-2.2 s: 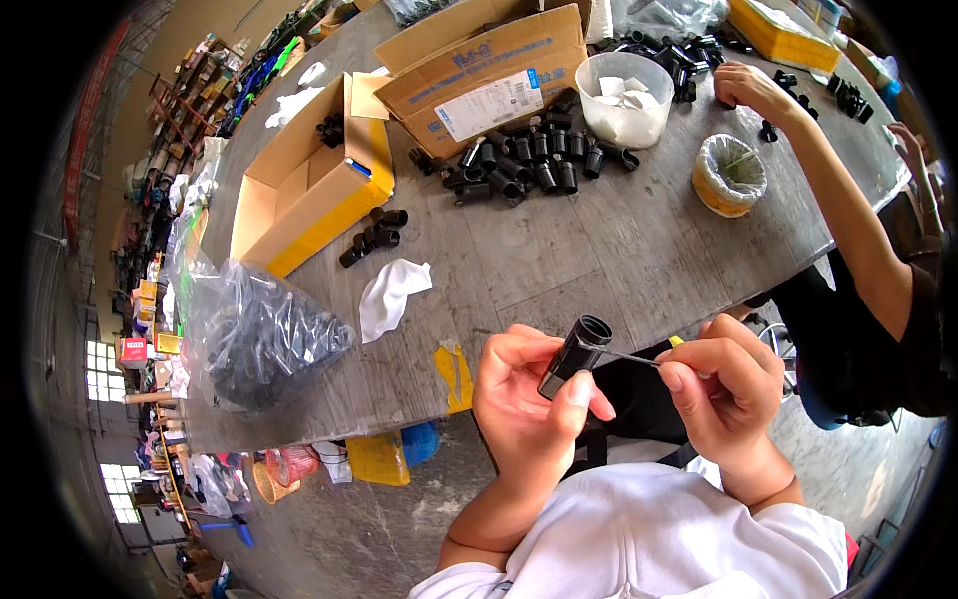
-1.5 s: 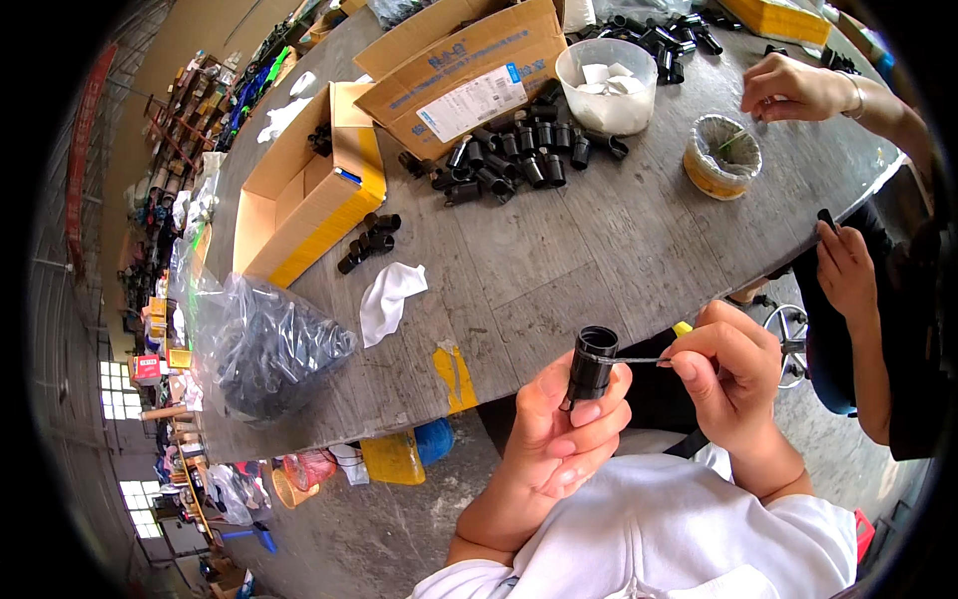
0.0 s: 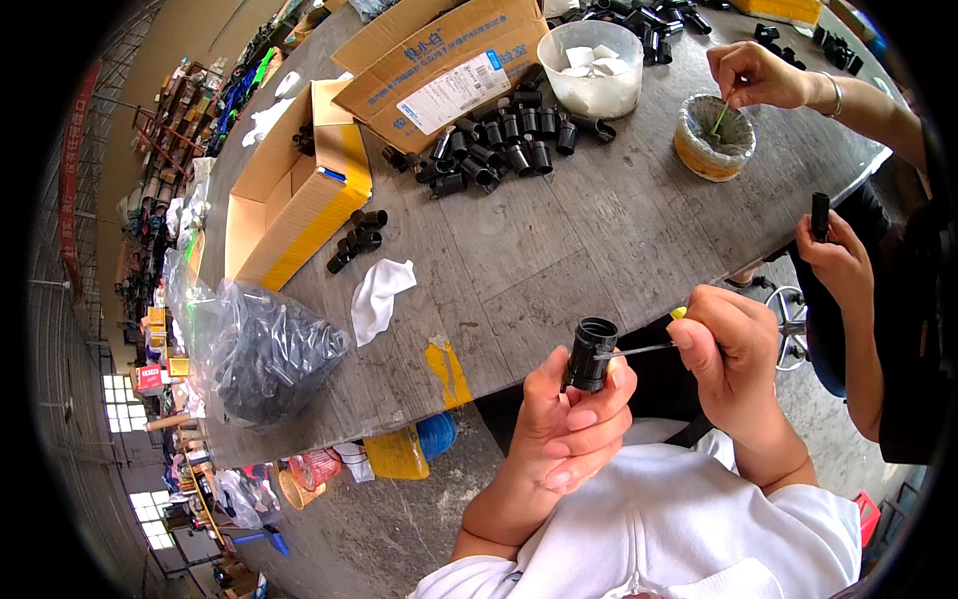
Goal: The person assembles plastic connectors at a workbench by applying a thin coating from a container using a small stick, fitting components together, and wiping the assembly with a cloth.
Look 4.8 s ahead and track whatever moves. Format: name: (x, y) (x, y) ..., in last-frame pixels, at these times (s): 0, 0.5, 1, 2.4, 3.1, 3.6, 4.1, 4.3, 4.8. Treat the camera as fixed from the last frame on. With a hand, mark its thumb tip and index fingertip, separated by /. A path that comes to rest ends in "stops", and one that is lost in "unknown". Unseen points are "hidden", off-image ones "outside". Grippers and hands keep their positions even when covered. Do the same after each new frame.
black plastic connector with metal tip: (590, 355) (573, 354) (571, 386) (561, 388) (535, 332) (519, 347) (479, 386) (438, 396) (406, 411)
thin applicator stick: (647, 349) (679, 375) (627, 381) (616, 382) hidden hidden (722, 153) stops
short black plastic sleeve cap: (374, 219) (374, 219) (374, 219) (374, 219) (374, 219) (374, 219) (374, 219) (374, 219) (369, 264)
left hand: (546, 332)/(617, 376) (589, 371)/(551, 336) (606, 402)/(531, 388) (591, 401)/(519, 391) (545, 344)/(504, 323) (514, 370)/(477, 356) (486, 408)/(449, 397) (447, 417)/(413, 407) (412, 428)/(385, 420)
right hand: (658, 329)/(692, 341) (693, 390)/(717, 355) (633, 409)/(676, 382) (624, 392)/(667, 385) (739, 201)/(756, 213) (735, 151)/(748, 155) (548, 245)/(535, 232) (464, 258)/(446, 245) (405, 216)/(386, 212)

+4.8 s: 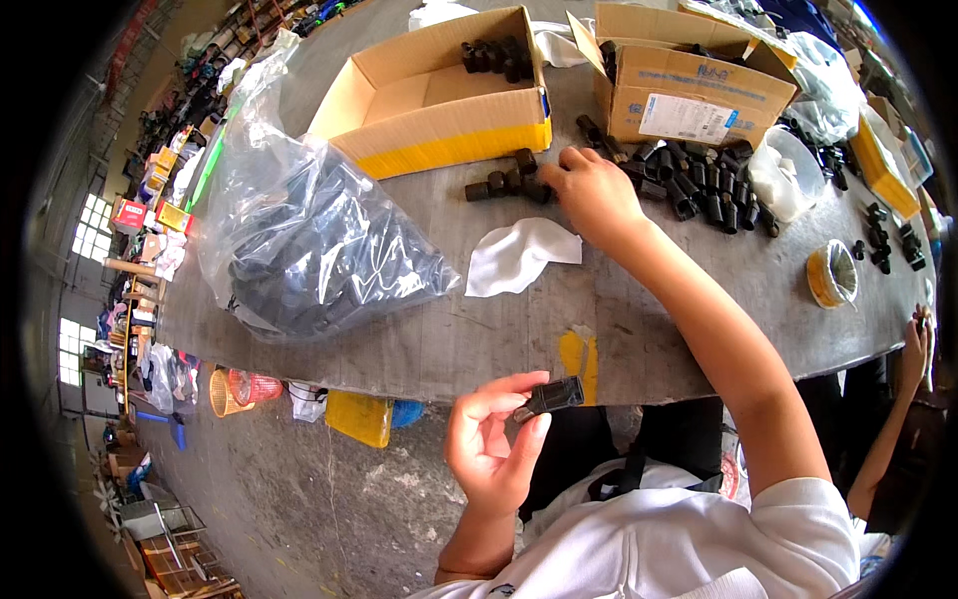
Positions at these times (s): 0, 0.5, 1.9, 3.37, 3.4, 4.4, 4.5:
black plastic connector with metal tip: (551, 397) (564, 399) (704, 442) (666, 410) (672, 427) (694, 440) (680, 428)
short black plastic sleeve cap: (586, 220) (659, 330) (758, 441) (708, 424) (711, 444) (727, 452) (715, 452)
left hand: (545, 418)/(517, 400) (558, 424)/(514, 392) (697, 456)/(683, 437) (689, 431)/(689, 407) (676, 435)/(674, 412) (705, 477)/(689, 416) (718, 510)/(668, 401)
right hand: (570, 190)/(552, 174) (670, 348)/(669, 286) (717, 485)/(747, 415) (707, 436)/(750, 387) (693, 442)/(737, 395) (685, 471)/(724, 430) (693, 460)/(734, 438)

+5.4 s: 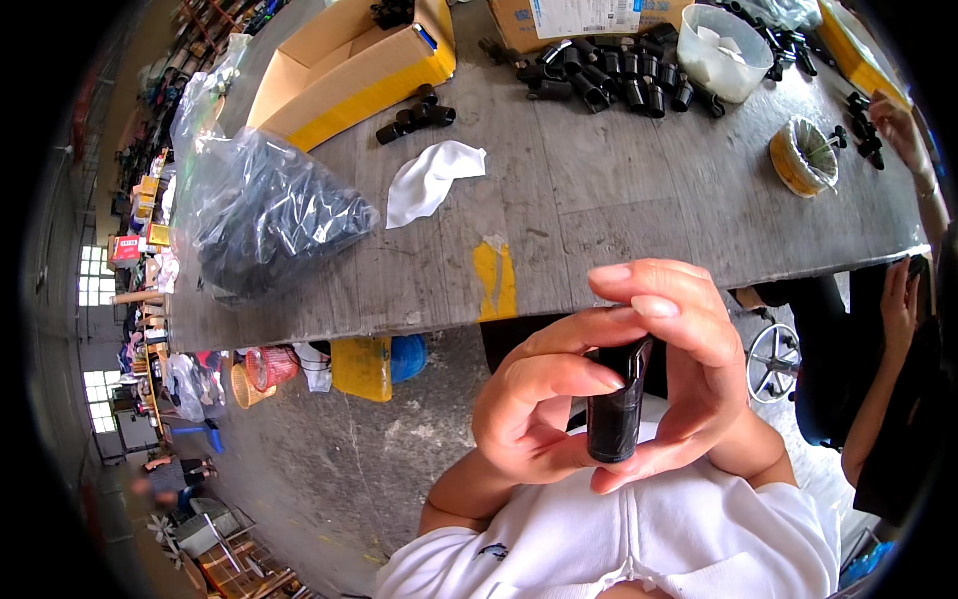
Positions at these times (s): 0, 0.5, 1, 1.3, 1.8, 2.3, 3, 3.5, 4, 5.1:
black plastic connector with metal tip: (618, 382) (610, 364) (603, 343) (616, 340) (549, 323) (510, 320) (624, 320) (634, 350) (592, 301) (526, 219)
short black plastic sleeve cap: (611, 434) (600, 409) (558, 373) (579, 375) (539, 358) hidden hidden hidden hidden (538, 232)
white wiping cloth: (431, 180) (431, 180) (431, 180) (431, 180) (431, 180) (431, 180) (488, 237) (576, 329) (662, 206) (661, 216)
left hand: (640, 460)/(613, 378) (591, 457)/(579, 347) (490, 385)/(623, 292) (544, 401)/(617, 303) (530, 382)/(547, 266) (444, 386)/(475, 238) (567, 377)/(575, 230) (602, 403)/(613, 247) (592, 354)/(553, 209) (559, 244)/(514, 212)
right hand: (593, 490)/(637, 298) (586, 459)/(629, 300) (576, 421)/(613, 261) (585, 411)/(619, 263) (565, 229)/(546, 184) (509, 185)/(483, 166) (671, 174)/(670, 148) (599, 345)/(606, 255) (669, 195)/(660, 176) (674, 184)/(674, 170)

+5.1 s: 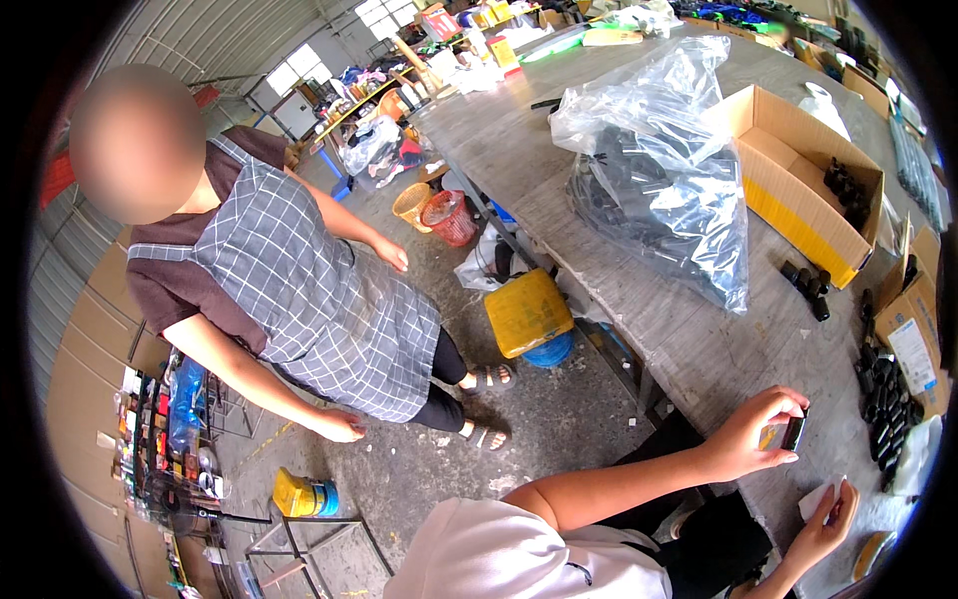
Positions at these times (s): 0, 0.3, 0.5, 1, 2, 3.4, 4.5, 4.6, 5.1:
black plastic connector with metal tip: (795, 427) (792, 430) (786, 429) (781, 425) hidden (778, 425) (799, 479) (797, 488) (786, 514)
short black plastic sleeve cap: (790, 440) (787, 445) (779, 445) (773, 443) hidden (770, 441) (785, 502) (781, 508) (771, 529)
white wiping cloth: (817, 502) (815, 499) (825, 493) (825, 493) (820, 495) (816, 491) (810, 497) (808, 498) (798, 529)
right hand: (835, 492)/(842, 484) (826, 499)/(836, 492) (824, 498)/(834, 487) (818, 492)/(831, 481) (816, 488)/(828, 480) (815, 490)/(824, 483) (787, 516)/(801, 513) (782, 517)/(797, 516) (790, 529)/(800, 529)

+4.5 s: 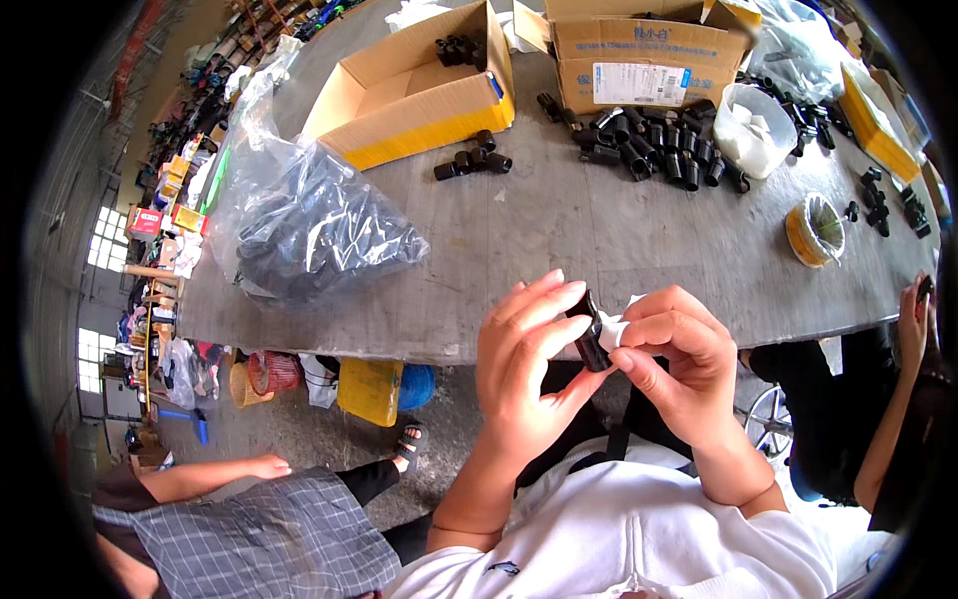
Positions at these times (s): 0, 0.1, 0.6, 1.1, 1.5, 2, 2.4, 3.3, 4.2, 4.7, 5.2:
black plastic connector with metal tip: (585, 325) (594, 332) (617, 356) (625, 369) (611, 371) (527, 313) (393, 160) hidden hidden hidden hidden
short black plastic sleeve cap: (594, 355) (598, 363) (616, 382) (620, 401) (597, 404) (537, 334) (409, 174) hidden hidden hidden hidden
white wiping cloth: (614, 326) (614, 329) (642, 357) (589, 377) (657, 331) (644, 237) (646, 236) (646, 236) (632, 253) (591, 249) (575, 230)
left hand: (606, 355)/(586, 321) (604, 359)/(589, 328) (626, 378)/(616, 352) (630, 434)/(614, 361) (591, 448)/(603, 356) (561, 356)/(527, 307) (437, 183)/(401, 146) (459, 66)/(459, 74) (469, 72)/(479, 56) (559, 244)/(577, 222) (857, 392)/(825, 452)
right hand: (613, 361)/(624, 345) (610, 367)/(623, 351) (631, 366)/(651, 350) (648, 373)/(654, 354) (673, 310)/(689, 303) (676, 244)/(681, 245) (669, 256)/(675, 265) (666, 273)/(667, 278) (641, 280)/(640, 255) (671, 263)/(676, 256) (708, 275)/(708, 266)

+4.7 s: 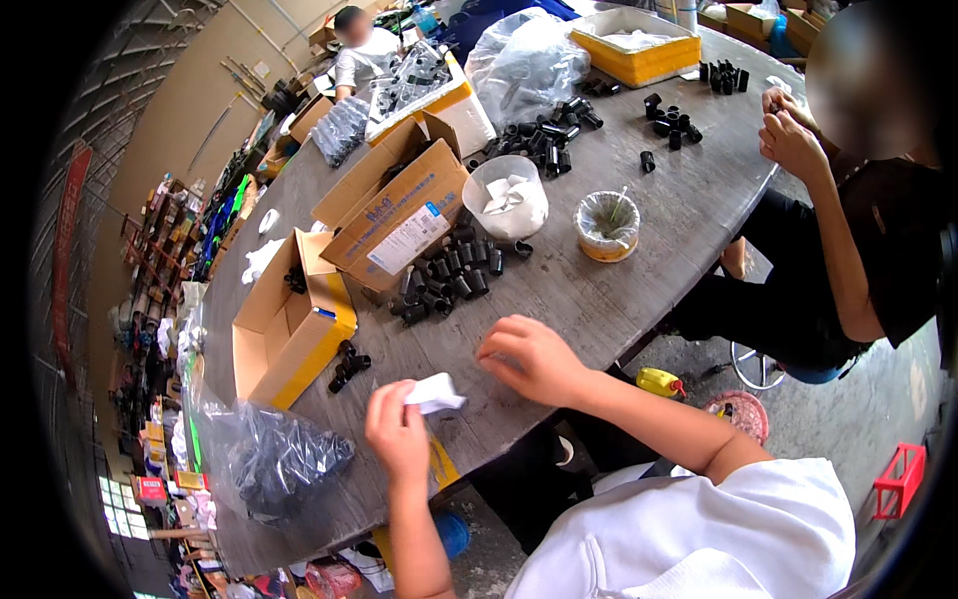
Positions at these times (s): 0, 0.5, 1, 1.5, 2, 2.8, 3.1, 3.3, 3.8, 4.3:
white wiping cloth: (434, 394) (415, 390) stops
left hand: (416, 402)/(413, 384) (315, 499)/(435, 510) (362, 513)/outside (387, 507)/(504, 564) (424, 509)/(545, 534) (369, 455)/(402, 386) (440, 395)/(414, 377) (431, 390)/(421, 388) (354, 391)/(349, 388) (428, 323)/(416, 308)
right hand: (489, 367)/(491, 358) (531, 348)/(526, 343) (538, 338)/(534, 335) (531, 342)/(527, 339) (534, 343)/(531, 339) (532, 342)/(530, 337) (536, 343)/(529, 339) stops

